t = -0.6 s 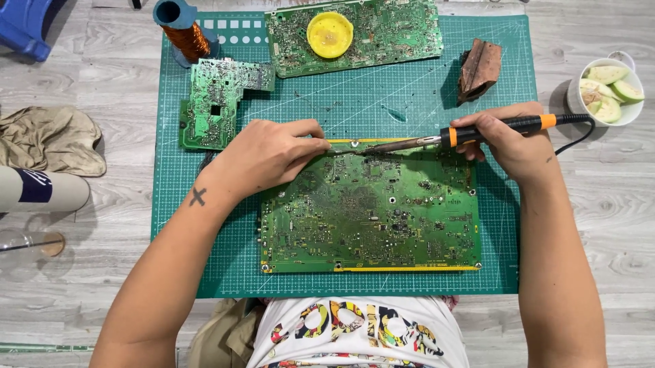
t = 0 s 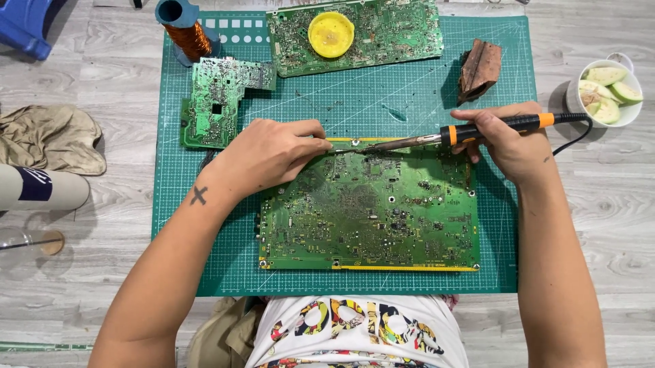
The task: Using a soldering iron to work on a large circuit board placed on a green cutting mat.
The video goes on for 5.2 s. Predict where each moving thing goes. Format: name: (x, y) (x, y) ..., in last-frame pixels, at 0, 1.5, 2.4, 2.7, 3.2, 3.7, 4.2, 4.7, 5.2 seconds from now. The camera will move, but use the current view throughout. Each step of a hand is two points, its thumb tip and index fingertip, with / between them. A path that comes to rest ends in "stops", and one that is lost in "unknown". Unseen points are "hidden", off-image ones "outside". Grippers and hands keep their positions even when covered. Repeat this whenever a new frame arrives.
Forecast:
black and orange soldering iron: (463, 133) (487, 103) (498, 110) (497, 109) (494, 110) (490, 112) (487, 114) (489, 116) (493, 115)
metal tweezers: (334, 151) (332, 148) (344, 144) (348, 144) stops
left hand: (317, 150)/(325, 147) (319, 145)/(324, 142) (328, 144)/(338, 138) (324, 140)/(341, 136) (330, 142)/(343, 137) (333, 143)/(339, 139) stops
right hand: (478, 116)/(459, 112) (482, 101)/(484, 90) (511, 95)/(494, 98) (508, 95)/(492, 98) (507, 97)/(489, 98) (500, 99)/(484, 99) (498, 99)/(480, 100) (498, 102)/(482, 101) (503, 103)/(484, 102)

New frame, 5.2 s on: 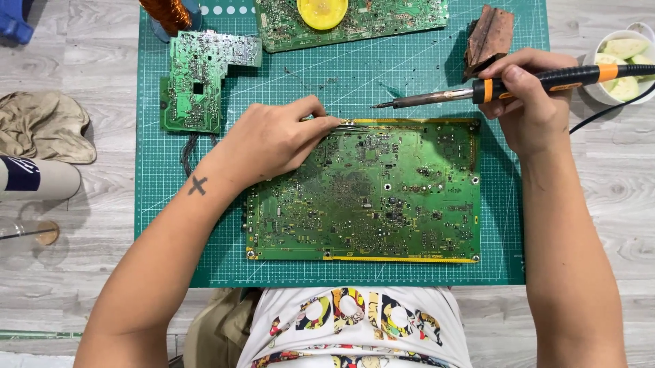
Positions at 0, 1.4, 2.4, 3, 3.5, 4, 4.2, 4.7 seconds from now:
black and orange soldering iron: (497, 89) (467, 128) (453, 132) (460, 149) stops
metal tweezers: (340, 127) (318, 134) stops
black smartphone: hidden hidden hidden hidden (82, 166) (229, 54) (383, 88) (394, 126)
left hand: (320, 128)/(332, 119) (263, 97)/(277, 94) (135, 157)/(117, 143) (121, 173)/(104, 154) (104, 187)/(85, 160) (263, 136)/(226, 30) (368, 166)/(360, 52) (363, 187)/(387, 102)
right hand: (509, 76)/(487, 75) (490, 108)/(474, 104) (508, 116)/(506, 161) (524, 141)/(539, 183) (535, 154)/(540, 192) (450, 123)/(430, 110) (433, 123)/(415, 71) (429, 150)/(403, 102)

